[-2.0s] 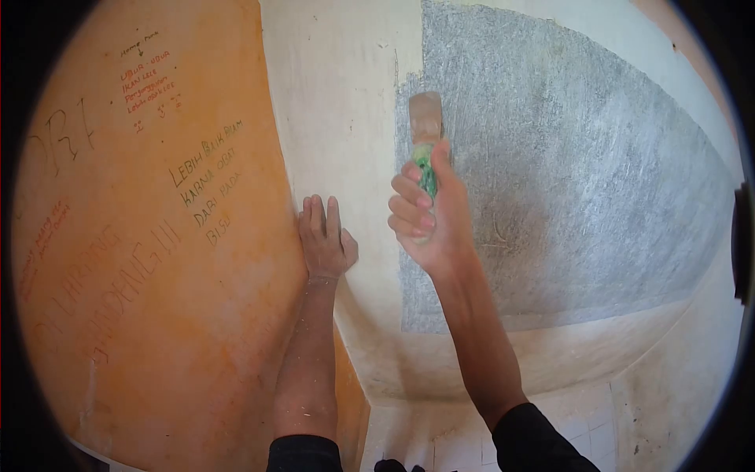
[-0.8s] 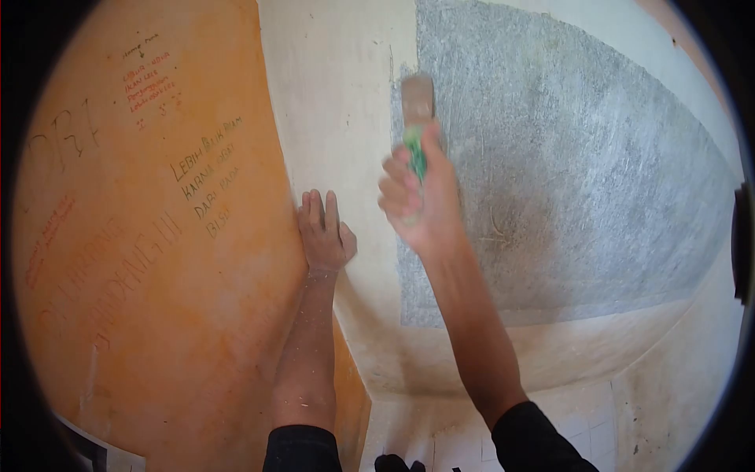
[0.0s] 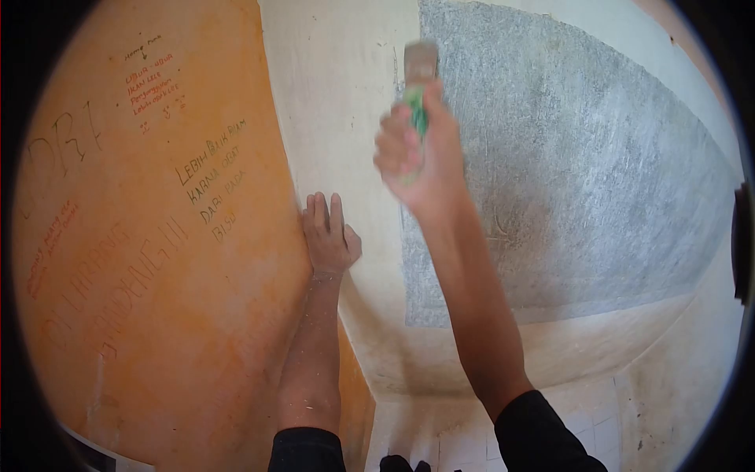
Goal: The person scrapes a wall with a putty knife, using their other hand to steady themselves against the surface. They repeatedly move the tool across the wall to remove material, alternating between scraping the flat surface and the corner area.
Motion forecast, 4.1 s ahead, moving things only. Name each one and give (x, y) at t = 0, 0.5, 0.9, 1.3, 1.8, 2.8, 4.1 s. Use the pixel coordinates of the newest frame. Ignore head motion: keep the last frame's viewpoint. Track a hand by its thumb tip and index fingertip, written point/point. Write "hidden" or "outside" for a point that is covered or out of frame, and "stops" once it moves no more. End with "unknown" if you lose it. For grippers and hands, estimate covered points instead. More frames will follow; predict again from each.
putty knife with green handle: (416, 97) (414, 105) (414, 94) (408, 134) (404, 144) (432, 80) (415, 161)
right hand: (438, 81)/(409, 113) (437, 92)/(405, 122) (436, 80)/(405, 111) (433, 124)/(400, 158) (424, 134)/(397, 166) (456, 72)/(427, 94) (424, 163)/(378, 177)

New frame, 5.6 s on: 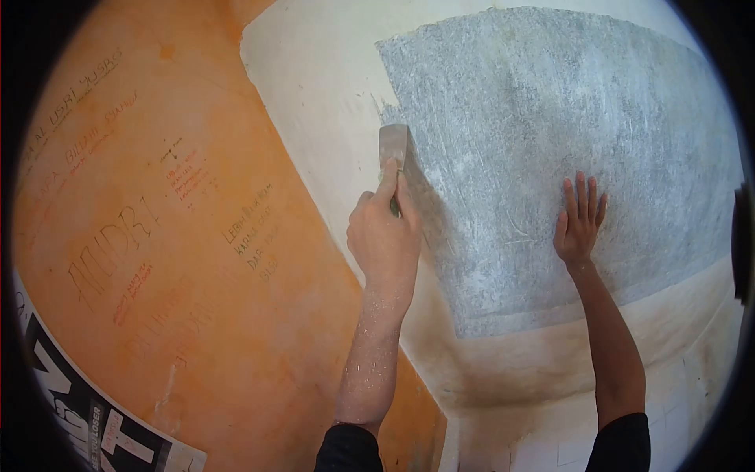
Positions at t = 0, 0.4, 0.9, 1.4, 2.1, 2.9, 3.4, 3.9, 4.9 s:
putty knife with green handle: (393, 172) (383, 150) (378, 130) (404, 167) (396, 145) (386, 154) (390, 140) (378, 94) (396, 159)
left hand: (398, 178)/(391, 161) (391, 162)/(385, 147) (385, 139)/(380, 123) (407, 176)/(400, 162) (403, 153)/(399, 140) (392, 159)/(382, 148) (400, 150)/(393, 145) (386, 100)/(381, 98) (404, 166)/(395, 158)

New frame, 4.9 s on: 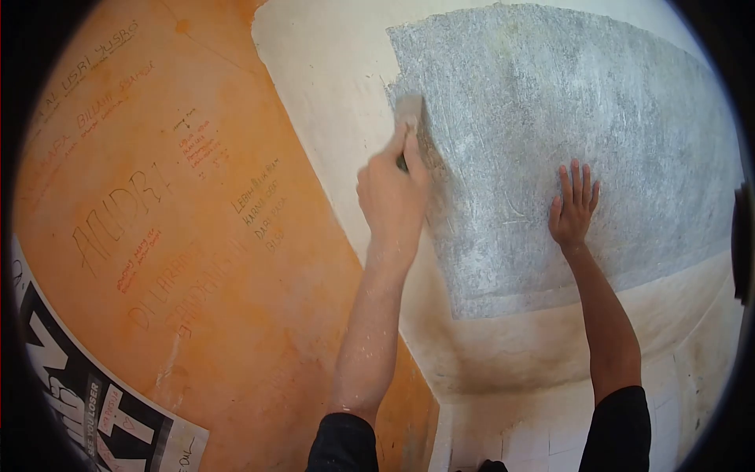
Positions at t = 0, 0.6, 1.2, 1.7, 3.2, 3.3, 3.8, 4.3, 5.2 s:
putty knife with green handle: (405, 135) (407, 123) (400, 117) (397, 145) (383, 112) (392, 124) (391, 116) (376, 87) (383, 101)
left hand: (413, 141)/(403, 134) (419, 131)/(407, 121) (404, 114)/(394, 112) (399, 145)/(391, 138) (392, 121)/(386, 114) (398, 125)/(390, 117) (403, 122)/(392, 113) (382, 91)/(372, 86) (389, 103)/(380, 96)

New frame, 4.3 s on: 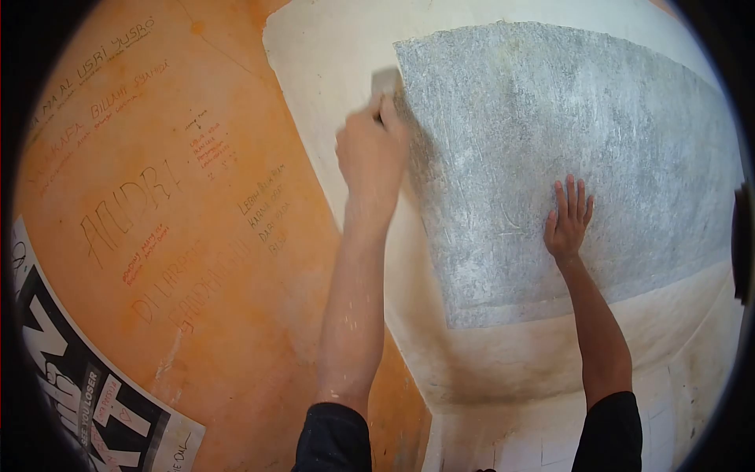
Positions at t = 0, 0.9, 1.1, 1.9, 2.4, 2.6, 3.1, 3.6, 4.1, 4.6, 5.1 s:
putty knife with green handle: (382, 100) (388, 114) (383, 106) (380, 93) (381, 91) (358, 48) (408, 161) (401, 120) (386, 100) (384, 92) (383, 94)
left hand: (387, 104)/(378, 99) (394, 116)/(385, 109) (389, 117)/(384, 108) (385, 106)/(380, 97) (386, 101)/(380, 100) (373, 53)/(373, 65) (413, 169)/(408, 158) (409, 132)/(404, 124) (396, 112)/(388, 103) (389, 99)/(384, 93) (385, 101)/(382, 93)

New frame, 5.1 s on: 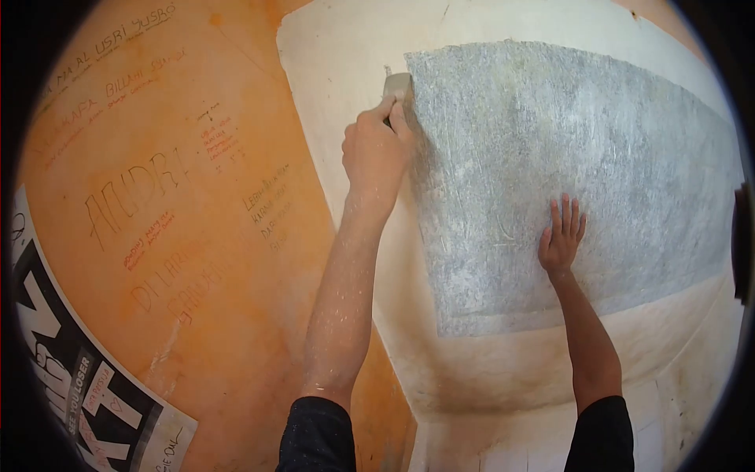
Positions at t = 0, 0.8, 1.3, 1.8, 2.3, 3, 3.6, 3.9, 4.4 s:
putty knife with green handle: (393, 103) (391, 91) (388, 92) (387, 86) (391, 86) (402, 133) (418, 161) (403, 75) (402, 77)
left hand: (395, 109)/(391, 101) (396, 101)/(392, 100) (392, 101)/(389, 105) (392, 92)/(389, 87) (400, 97)/(393, 92) (409, 137)/(402, 125) (430, 171)/(424, 168) (409, 80)/(406, 87) (408, 83)/(401, 79)

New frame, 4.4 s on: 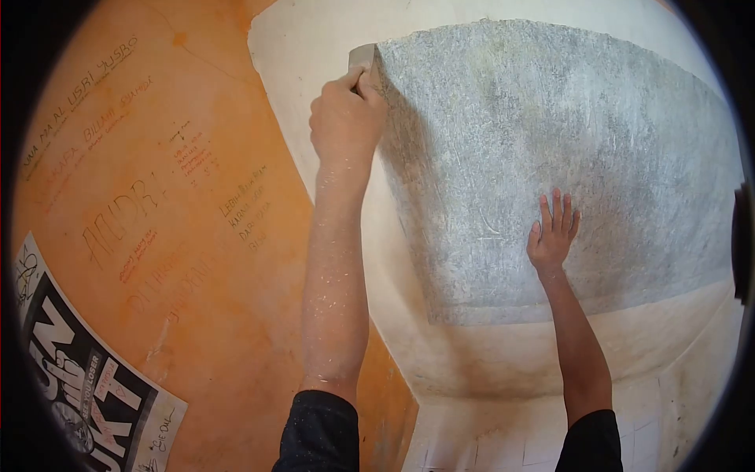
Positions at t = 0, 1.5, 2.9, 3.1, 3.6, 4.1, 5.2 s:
putty knife with green handle: (360, 73) (385, 111) (375, 107) (380, 134) (392, 143) (389, 125) (437, 244)
left hand: (364, 80)/(361, 74) (393, 118)/(379, 115) (385, 113)/(370, 110) (385, 137)/(371, 132) (400, 149)/(387, 139) (400, 129)/(384, 123) (447, 256)/(428, 237)
right hand: (537, 221)/(544, 195) (551, 287)/(580, 269) (551, 296)/(578, 278) (551, 295)/(577, 276) (550, 298)/(575, 279) (550, 297)/(576, 278) (516, 296)/(530, 272)

